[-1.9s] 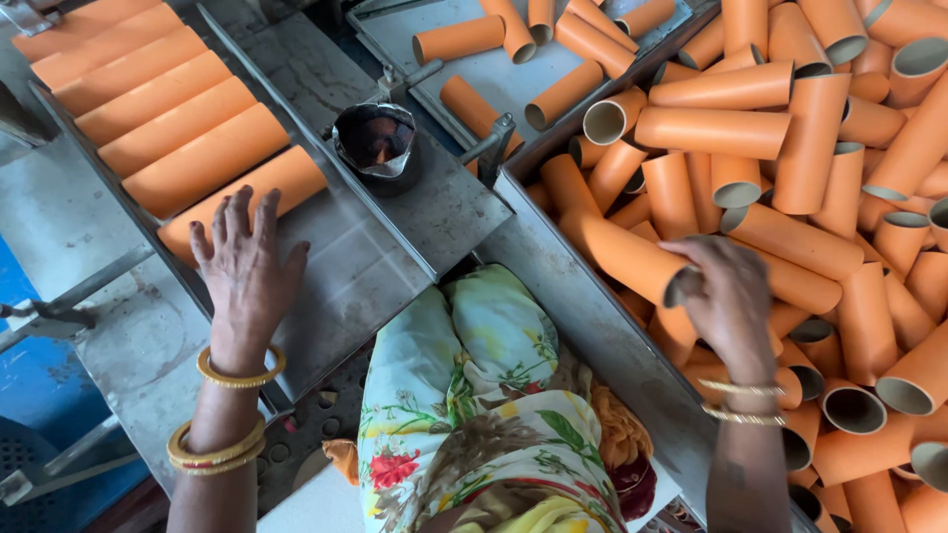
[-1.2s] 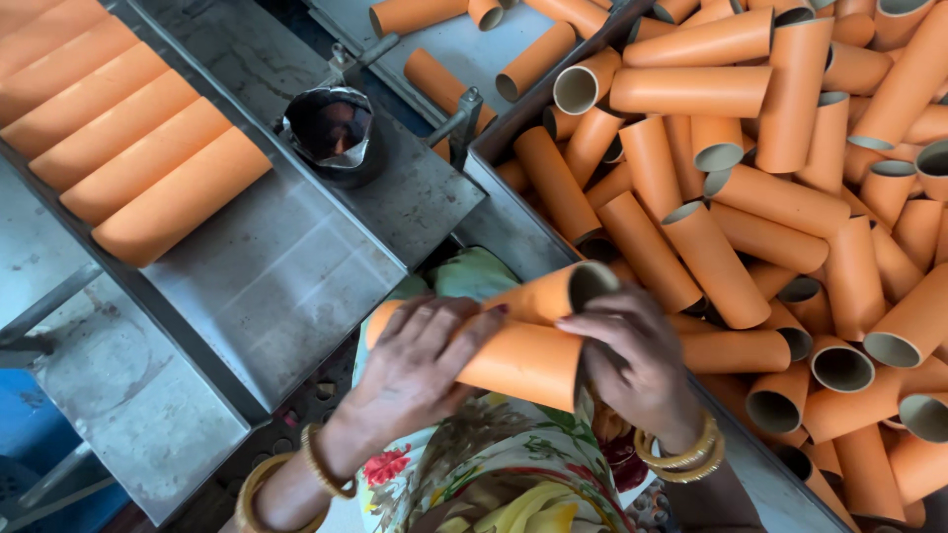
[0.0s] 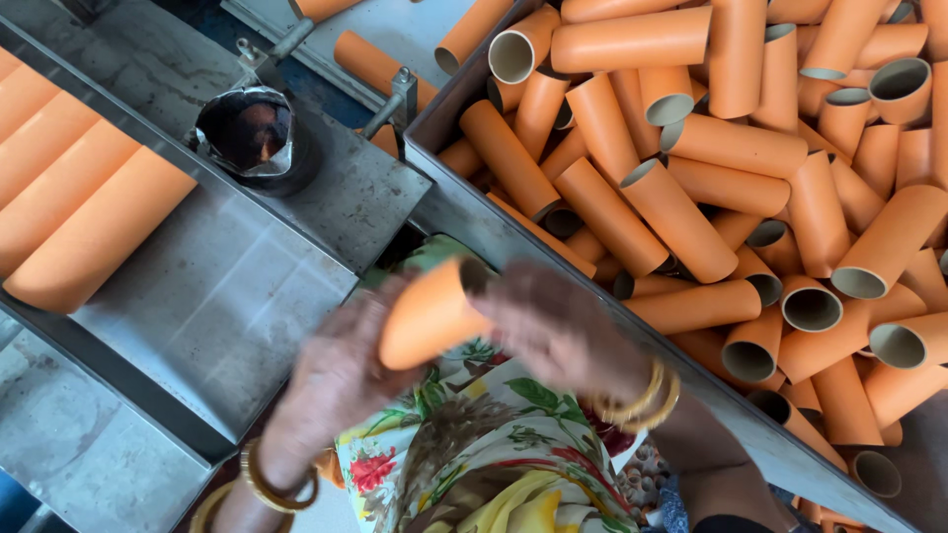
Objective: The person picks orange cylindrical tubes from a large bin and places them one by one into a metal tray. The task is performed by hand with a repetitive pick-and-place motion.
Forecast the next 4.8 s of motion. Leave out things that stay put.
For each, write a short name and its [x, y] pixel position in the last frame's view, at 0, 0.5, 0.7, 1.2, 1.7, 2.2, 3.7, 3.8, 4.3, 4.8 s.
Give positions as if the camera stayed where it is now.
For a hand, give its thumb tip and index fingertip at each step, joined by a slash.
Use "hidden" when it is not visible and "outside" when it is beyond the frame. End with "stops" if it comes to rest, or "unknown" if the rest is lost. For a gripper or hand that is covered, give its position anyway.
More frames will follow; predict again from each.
orange cardboard tube: [432, 314] [154, 242] [157, 232] [151, 230] [140, 230] [140, 230] hidden hidden hidden hidden
orange cardboard tube: [610, 216] [610, 216] [588, 197] [659, 235] [664, 283] [216, 259] [108, 167] stops
orange cardboard tube: [678, 219] [678, 219] [666, 208] [712, 193] [742, 251] [510, 337] [164, 230] [165, 230] [83, 170] [83, 170]
orange cardboard tube: hidden hidden hidden hidden [572, 180] [572, 180] [585, 157] [593, 159] [600, 197] [276, 280]
orange cardboard tube: hidden hidden hidden hidden hidden [589, 234] [611, 211] [616, 211] [643, 300] [558, 338]
left hand: [423, 361]/[406, 268] [182, 289]/[111, 242] [179, 291]/[119, 246] [178, 289]/[125, 256] [464, 378]/[438, 291] [230, 307]/[176, 238] [189, 289]/[137, 250] [196, 288]/[145, 247] [398, 357]/[373, 278] [287, 326]/[246, 245]
right hand: [499, 324]/[487, 292] [618, 206]/[592, 175] [584, 183]/[565, 167] [674, 221]/[658, 199] [744, 329]/[759, 330] [528, 354]/[504, 337] [650, 206]/[643, 170] [652, 206]/[644, 175] [709, 306]/[678, 297] [623, 344]/[587, 335]

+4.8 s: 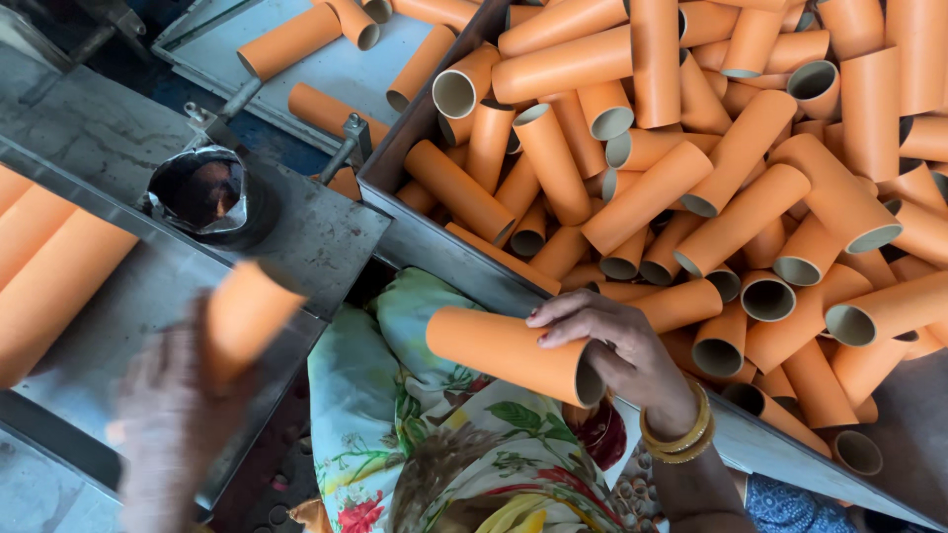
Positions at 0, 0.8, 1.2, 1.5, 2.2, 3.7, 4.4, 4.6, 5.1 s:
orange cardboard tube: [230, 333] [51, 291] [51, 291] [51, 291] [51, 291] hidden hidden hidden hidden
orange cardboard tube: [514, 355] [430, 384] [134, 310] [108, 299] [20, 255] [20, 255] hidden hidden hidden
orange cardboard tube: [647, 197] [647, 197] [647, 197] [622, 188] [316, 283] outside stops
orange cardboard tube: [552, 163] [552, 163] [552, 163] [552, 163] [552, 163] [148, 302] [97, 317] [71, 322] outside
pair of orange cardboard tubes: hidden hidden hidden hidden hidden [612, 167] [629, 167] [656, 151] [254, 345]
left hand: [254, 374]/[201, 300] [399, 430]/[399, 339] [168, 361]/[87, 314] [134, 351]/[50, 314] [319, 345]/[264, 262] [182, 362]/[100, 306] [156, 359]/[86, 329] [147, 357]/[77, 333] [193, 413]/[112, 356]
right hand: [587, 350]/[546, 347] [474, 335]/[450, 336] [654, 160]/[680, 122] [655, 161]/[664, 131] [457, 213]/[447, 178] [588, 191]/[589, 169] [646, 151]/[639, 121] [702, 148]/[699, 100] [332, 294]/[322, 273]

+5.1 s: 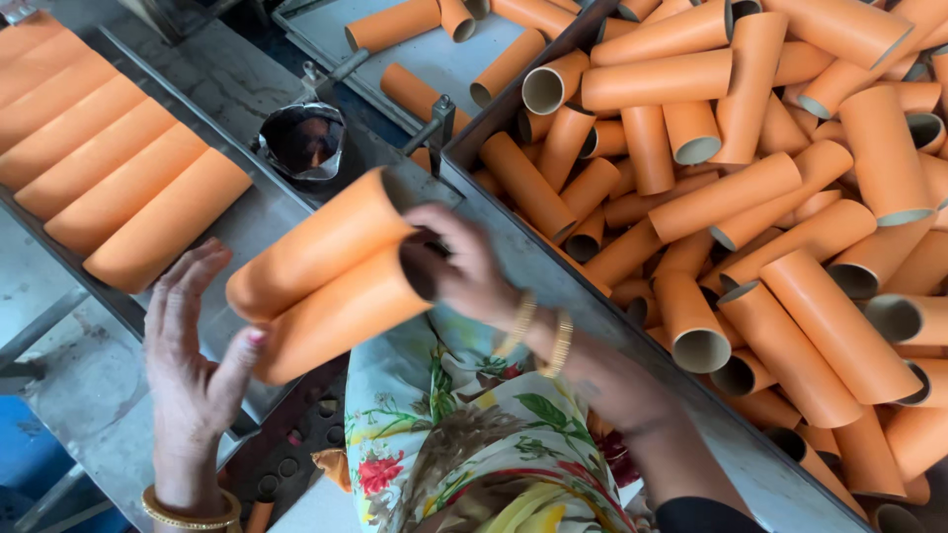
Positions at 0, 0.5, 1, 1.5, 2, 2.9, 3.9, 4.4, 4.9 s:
pair of orange cardboard tubes: [333, 278] [261, 261] [237, 251] [218, 244] [177, 222] [130, 188] hidden hidden hidden
pair of orange cardboard tubes: [551, 188] [551, 188] [551, 188] [546, 177] [589, 144] [226, 251] [255, 211] hidden hidden
orange cardboard tube: hidden hidden hidden hidden hidden [541, 210] [489, 365] [251, 245] [253, 250]
pair of orange cardboard tubes: hidden hidden hidden hidden hidden hidden [828, 339] [828, 339] [802, 296]
left hand: [276, 322]/[222, 257] [307, 313]/[238, 232] [278, 296]/[218, 235] [262, 289]/[211, 239] [239, 275]/[195, 247] [278, 297]/[222, 233] [455, 381]/[447, 289] [270, 296]/[221, 247] [254, 302]/[211, 268]
right hand: [407, 250]/[404, 228] [445, 182]/[447, 157] [604, 195]/[599, 159] [583, 202]/[572, 175] [656, 187]/[644, 181] [513, 191]/[515, 171] [500, 409]/[536, 297] [911, 383]/outside [843, 341]/[897, 318]

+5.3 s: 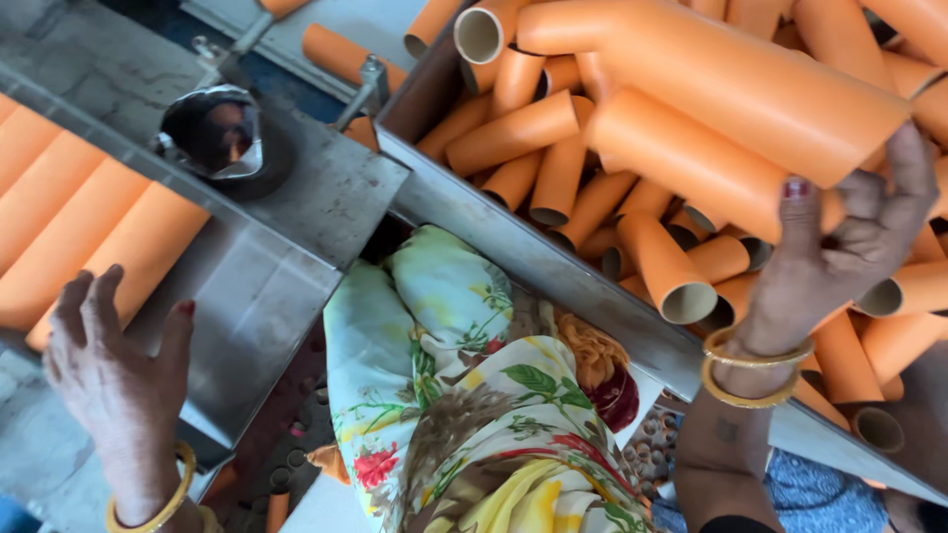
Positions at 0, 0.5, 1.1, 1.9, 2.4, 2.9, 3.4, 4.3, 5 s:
orange cardboard tube: [130, 259] [96, 268] [96, 268] [96, 268] hidden hidden hidden hidden hidden
pair of orange cardboard tubes: [733, 133] [225, 321] [198, 296] [128, 282] [121, 294] [48, 246] [48, 246] [48, 246] hidden
pair of orange cardboard tubes: hidden [458, 159] [458, 159] [522, 148] [462, 127] [207, 350] [197, 291] [164, 286] outside
pair of orange cardboard tubes: hidden hidden hidden hidden hidden [661, 143] [661, 143] [632, 136] [505, 144]
left hand: [186, 314]/[116, 290] [258, 362]/[155, 289] [251, 337]/[168, 284] [228, 329]/[157, 294] [198, 333]/[144, 305] [243, 374]/[155, 313] [268, 331]/[194, 276] [251, 323]/[175, 282] [261, 335]/[188, 294]
right hand: [764, 186]/[861, 143] [265, 276]/[235, 230] [465, 102]/[466, 82] [568, 130]/[559, 121] [581, 124]/[566, 115] [317, 268]/[289, 262] [455, 190]/[441, 151] [653, 76]/[669, 52] [602, 128]/[616, 120]

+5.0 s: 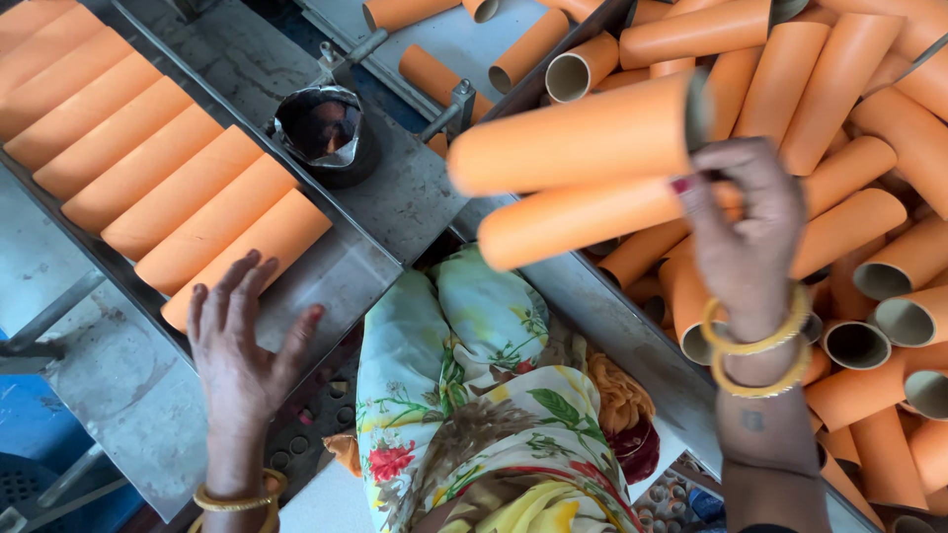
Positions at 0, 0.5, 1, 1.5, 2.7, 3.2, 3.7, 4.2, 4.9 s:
pair of orange cardboard tubes: [592, 175] [312, 268] [292, 255] [290, 256] [275, 265] [237, 233] [190, 215] [190, 215] hidden
pair of orange cardboard tubes: hidden [580, 85] [580, 85] [583, 84] [501, 226] [394, 293] [283, 265] [291, 264] [156, 185]
pair of orange cardboard tubes: hidden hidden hidden hidden hidden hidden hidden [552, 156] [541, 215]
left hand: [322, 311]/[268, 261] [358, 329]/[284, 242] [323, 319]/[264, 239] [324, 316]/[264, 242] [293, 285]/[236, 243] [268, 280]/[230, 220] [335, 324]/[260, 222] [326, 315]/[261, 236] [406, 344]/[368, 261]
right hand: [677, 175]/[692, 171] [353, 249]/[348, 223] [586, 99]/[603, 69] [593, 134]/[593, 80] [597, 206]/[611, 197] [472, 254]/[470, 247] [329, 252]/[326, 216] [524, 183]/[515, 144] [630, 252]/[592, 205]

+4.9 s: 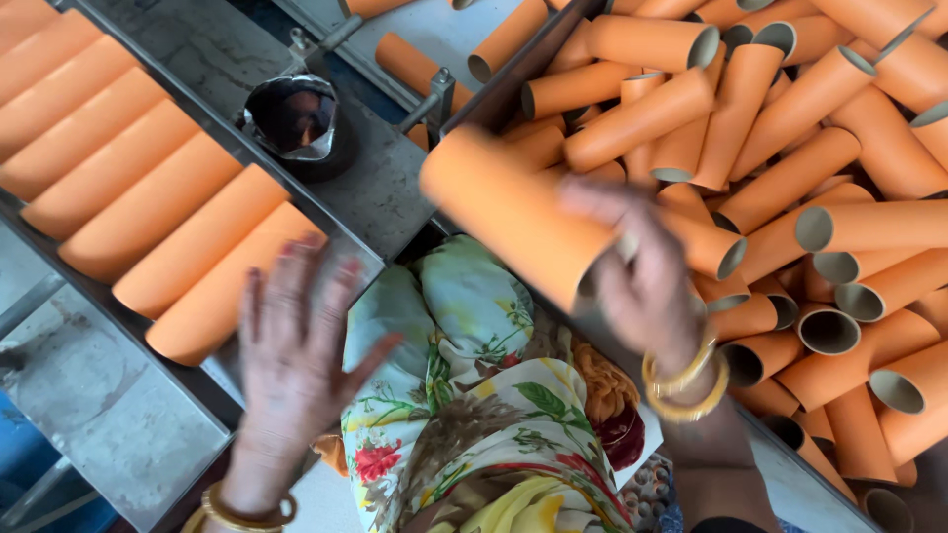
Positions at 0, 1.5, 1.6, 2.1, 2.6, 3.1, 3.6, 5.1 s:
pair of orange cardboard tubes: [521, 215] [233, 276] [219, 268] [178, 234] [178, 234] [178, 234] [178, 234] hidden
pair of orange cardboard tubes: hidden [652, 153] [671, 143] [341, 305] [297, 292] [290, 284] [281, 283] [204, 268]
pair of orange cardboard tubes: hidden hidden hidden [707, 123] [707, 123] [707, 123] [724, 109] [425, 334]
left hand: [390, 346]/[349, 264] [286, 297]/[230, 257] [275, 297]/[223, 260] [301, 345]/[233, 274] [330, 358]/[268, 279] [309, 355]/[254, 287] [305, 349]/[244, 284] [345, 410]/[266, 330]
right hand: [612, 250]/[572, 204] [706, 160]/[691, 158] [726, 166]/[711, 166] [420, 263]/[406, 261] [410, 208]/[398, 180] [688, 175]/[717, 136] [689, 164]/[752, 143] [543, 272]/[532, 283]

